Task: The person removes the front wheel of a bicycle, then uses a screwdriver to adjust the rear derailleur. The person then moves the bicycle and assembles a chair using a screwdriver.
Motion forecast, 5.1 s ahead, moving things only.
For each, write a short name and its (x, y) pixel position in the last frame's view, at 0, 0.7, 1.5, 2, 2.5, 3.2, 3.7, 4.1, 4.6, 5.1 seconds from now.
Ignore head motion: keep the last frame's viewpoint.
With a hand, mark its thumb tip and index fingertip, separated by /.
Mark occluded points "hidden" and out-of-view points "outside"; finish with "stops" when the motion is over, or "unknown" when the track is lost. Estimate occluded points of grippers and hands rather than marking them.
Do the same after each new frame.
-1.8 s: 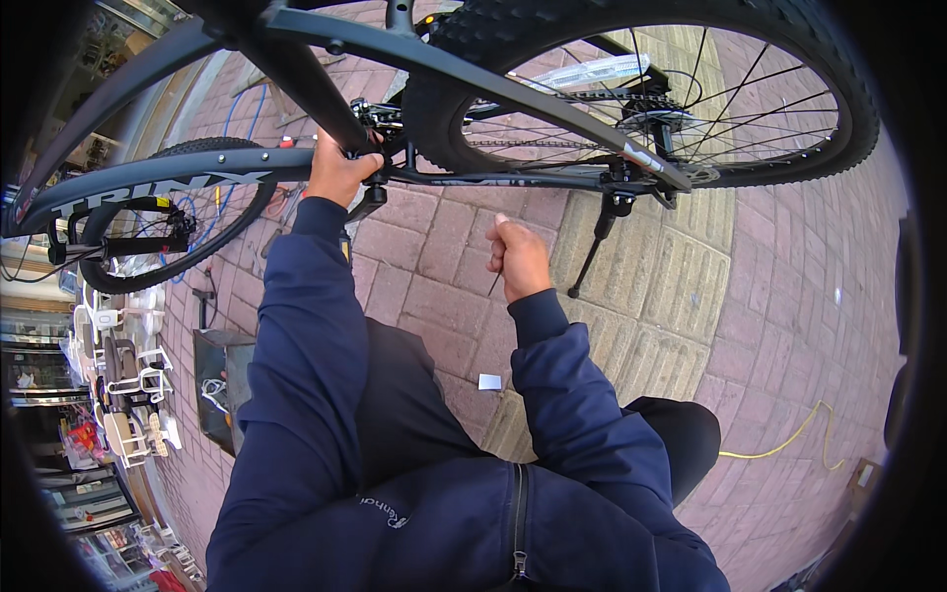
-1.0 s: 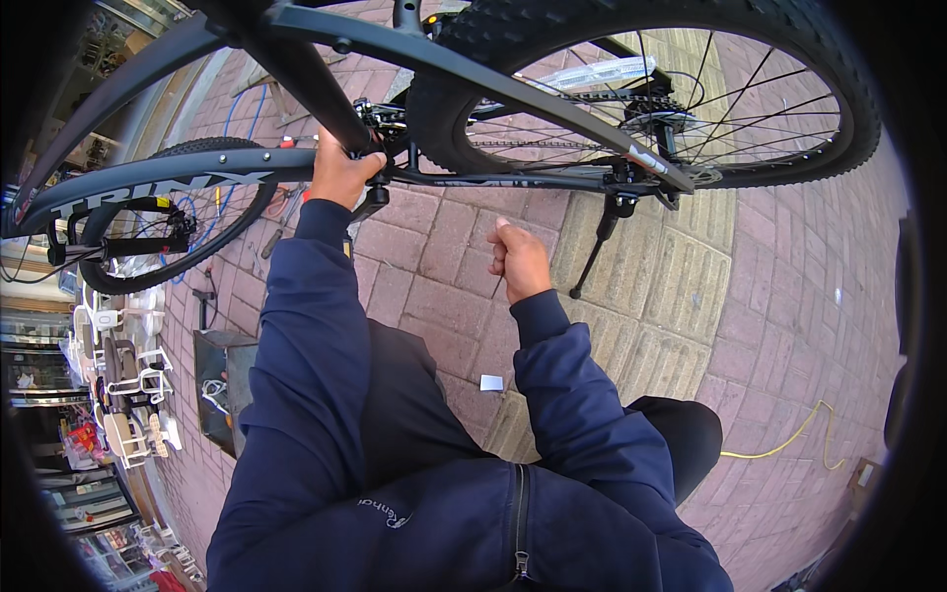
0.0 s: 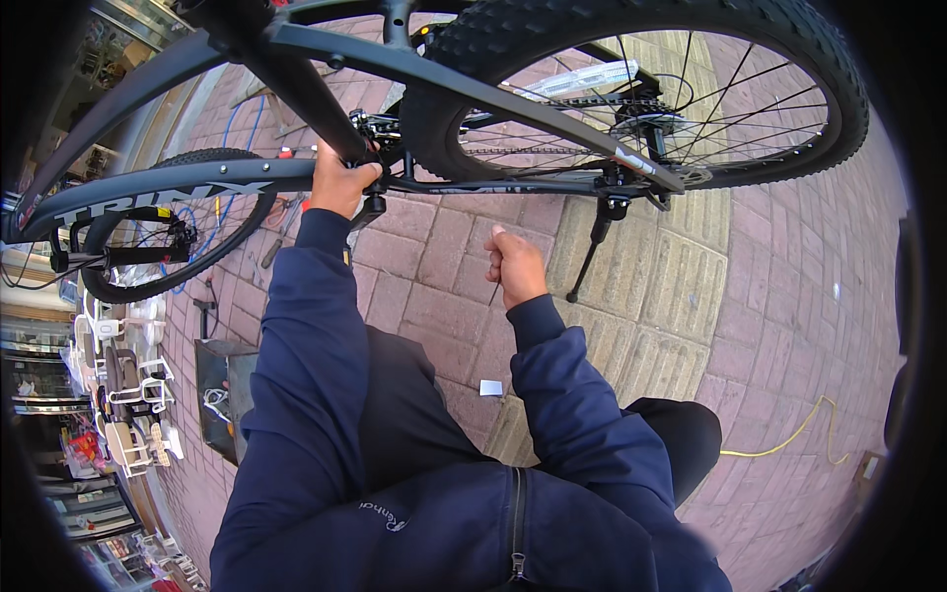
dark grey mountain bike: (360, 136) (358, 136) (358, 137) (354, 134) (320, 146) (320, 146) (320, 146) (320, 146) (263, 156) (284, 74)
yellow T-handle hex key: hidden hidden hidden hidden hidden (437, 268) (439, 367) (379, 416) (334, 345) (334, 345)
left hand: (376, 167)/(356, 134) (375, 166)/(356, 130) (376, 165)/(351, 132) (369, 170)/(350, 137) (401, 218)/(383, 180) (448, 286)/(439, 269) (439, 371)/(439, 357) (379, 460)/(366, 414) unknown
right hand: (496, 228)/(488, 248) (497, 230)/(489, 250) (497, 231)/(490, 251) (495, 237)/(489, 256) (493, 239)/(486, 257) (460, 249)/(456, 256) (493, 276)/(489, 286) unknown

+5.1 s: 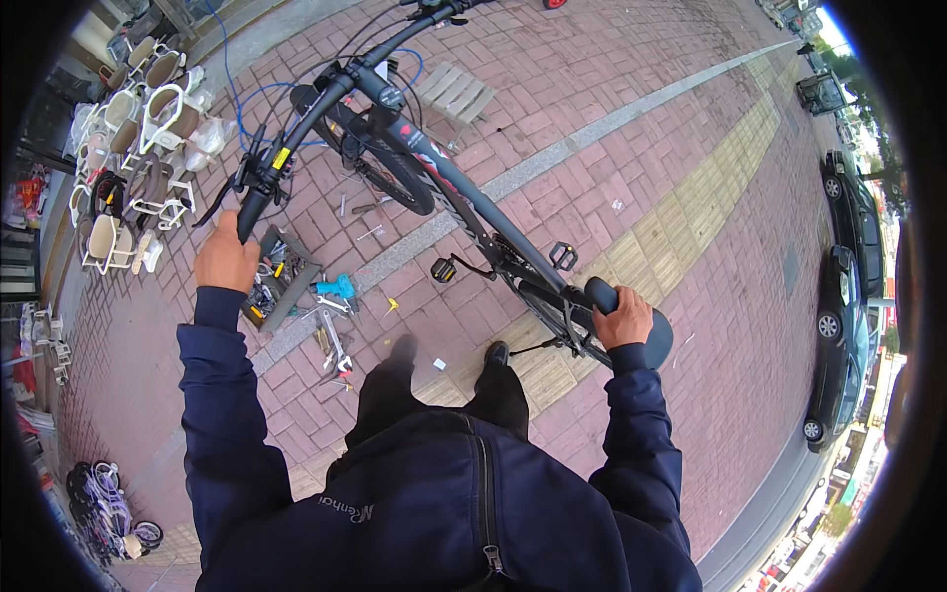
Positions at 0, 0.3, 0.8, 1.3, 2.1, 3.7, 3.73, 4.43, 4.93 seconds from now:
dark grey mountain bike: (496, 237) (526, 242) (564, 286) (593, 313) (592, 314) (345, 429) (334, 431) (238, 495) (206, 521)
left hand: (245, 243)/(234, 220) (281, 237)/(261, 186) (364, 302)/(346, 234) (473, 414)/(456, 383) (581, 444)/(548, 450) (326, 566)/(294, 575) (313, 569)/(283, 578) outside outside
right hand: (598, 308)/(614, 293) (632, 322)/(647, 310) (665, 375)/(676, 366) (694, 385)/(704, 377) (697, 376)/(707, 368) (456, 456)/(457, 447) (440, 457)/(439, 448) (259, 513)/(252, 507) (207, 526)/(202, 523)

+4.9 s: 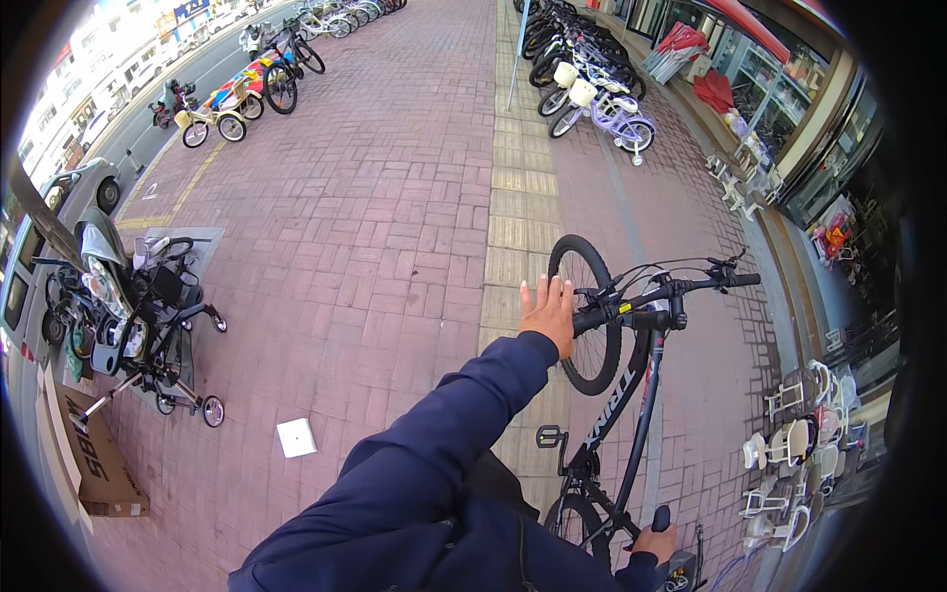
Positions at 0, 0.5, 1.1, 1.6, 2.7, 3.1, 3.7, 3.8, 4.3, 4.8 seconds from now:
dark grey mountain bike: (618, 407) (598, 284) (545, 178) (513, 116) (485, 57) (482, 47) (492, 34) (492, 33) (496, 25) (504, 22)
left hand: (563, 326)/(564, 285) (527, 191)/(521, 162) (468, 111)/(465, 91) (450, 66)/(449, 52) (437, 20)/(440, 16) (450, 13)/(449, 14) (466, 5)/(466, 5) (467, 4)/(467, 5) stops
right hand: (655, 530)/(662, 532) (655, 386)/(663, 388) (592, 236)/(603, 234) (550, 143)/(559, 141) (502, 69)/(507, 67) (489, 56)/(496, 54) (489, 38)/(496, 37) (487, 35)/(495, 35) (490, 22)/(498, 25) (507, 19)/(512, 20)

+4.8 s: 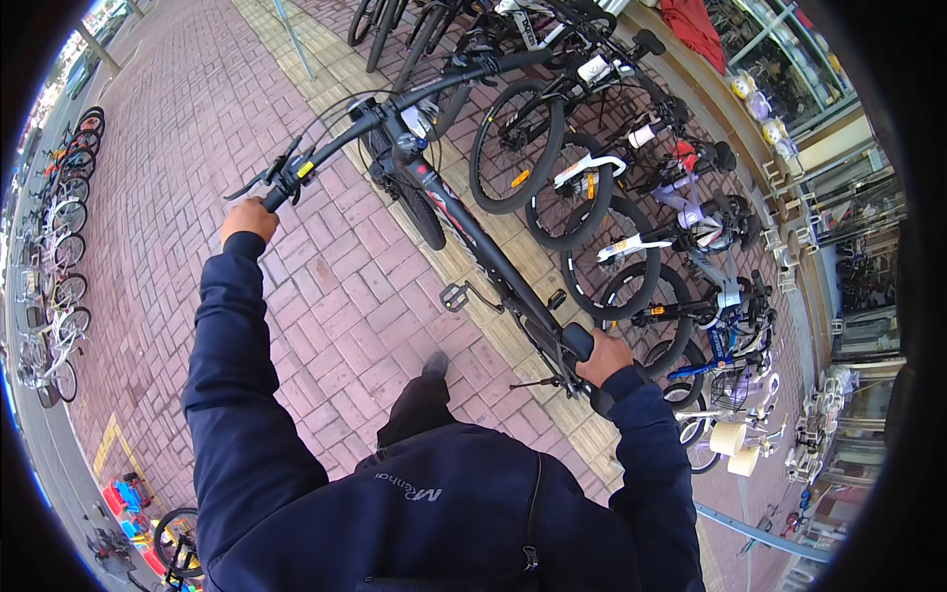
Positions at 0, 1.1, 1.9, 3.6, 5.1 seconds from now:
dark grey mountain bike: (473, 252) (458, 278) (467, 273) hidden hidden
left hand: (270, 213)/(261, 211) (355, 348)/(348, 340) (448, 401)/(440, 403) (668, 480)/(664, 479) (738, 499)/(736, 499)
right hand: (582, 362)/(593, 344) (546, 393)/(577, 369) (475, 555)/(473, 562) (678, 559)/(670, 559) (711, 573)/(707, 574)

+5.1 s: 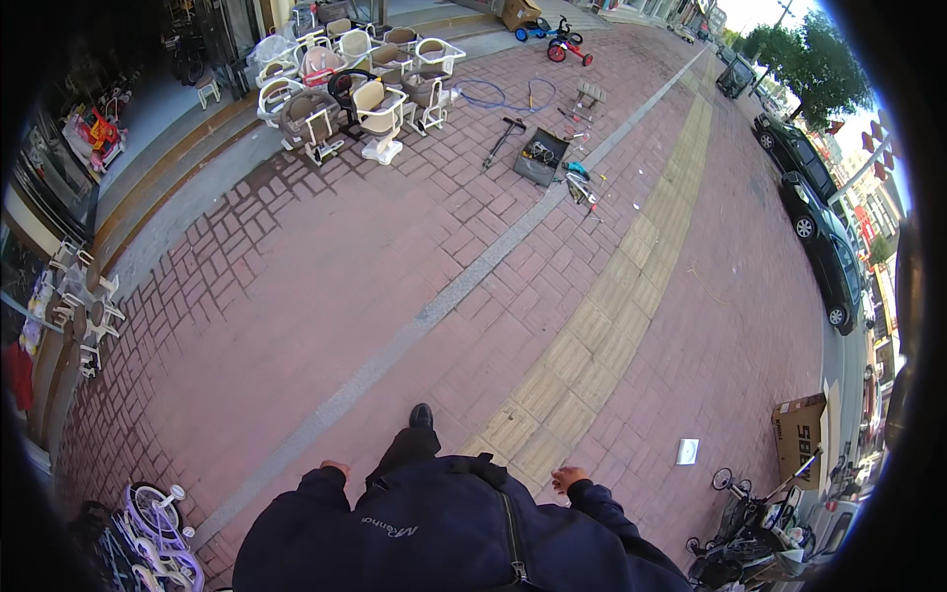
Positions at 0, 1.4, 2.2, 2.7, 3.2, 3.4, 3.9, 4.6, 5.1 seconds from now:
child seat with mauve padded rail: (425, 101) (425, 101) (412, 116) (427, 101) (466, 72) (501, 59) (624, 98) (609, 146) (615, 134)
left hand: (346, 467)/(343, 475) (427, 131)/(423, 136) (423, 133)/(411, 131) (429, 121)/(418, 121) (474, 80)/(465, 80) (512, 62)/(507, 61) (615, 80)/(616, 81) (616, 118)/(619, 122) (617, 118)/(620, 119)
right hand: (553, 471)/(551, 479) (569, 309)/(570, 315) (577, 138)/(579, 144) (570, 128)/(571, 135) (578, 130)/(578, 134) (588, 136)/(585, 137) (536, 120)/(532, 117) (569, 97)/(564, 99) (589, 93)/(587, 98)

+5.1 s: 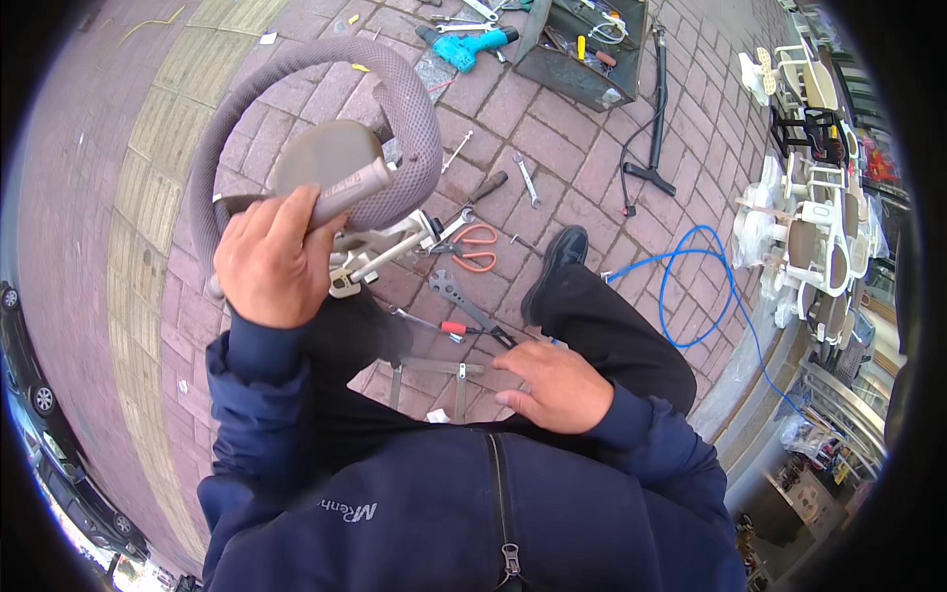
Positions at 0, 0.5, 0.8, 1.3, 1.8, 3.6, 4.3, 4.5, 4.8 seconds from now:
thin metal Allen key: (543, 306) (524, 261) (525, 256) stops
child seat with mauve padded rail: (326, 170) (343, 563) (334, 221) (422, 66) (433, 59) (417, 85) (429, 90) stops
open metal toolbox: (582, 47) (582, 47) (582, 47) (585, 28) (576, 99) stops
yellow-handled screwdriver: (580, 50) (580, 50) (580, 50) (580, 50) (580, 50) (595, 147) stops
left hand: (330, 222)/(313, 189) (341, 209)/(333, 168) (390, 211)/(392, 176) (384, 170)/(389, 119) (380, 127)/(376, 82) (369, 115)/(348, 77) (355, 131)/(345, 88) (357, 132)/(342, 91) (355, 132)/(337, 93)
right hand: (504, 395)/(501, 361) (542, 321)/(547, 304) (542, 189)/(556, 180) (577, 97)/(583, 74) (574, 166)/(570, 169) (576, 167)/(572, 167) (568, 148)/(567, 151) (569, 161)/(570, 162) (560, 179)/(570, 182)

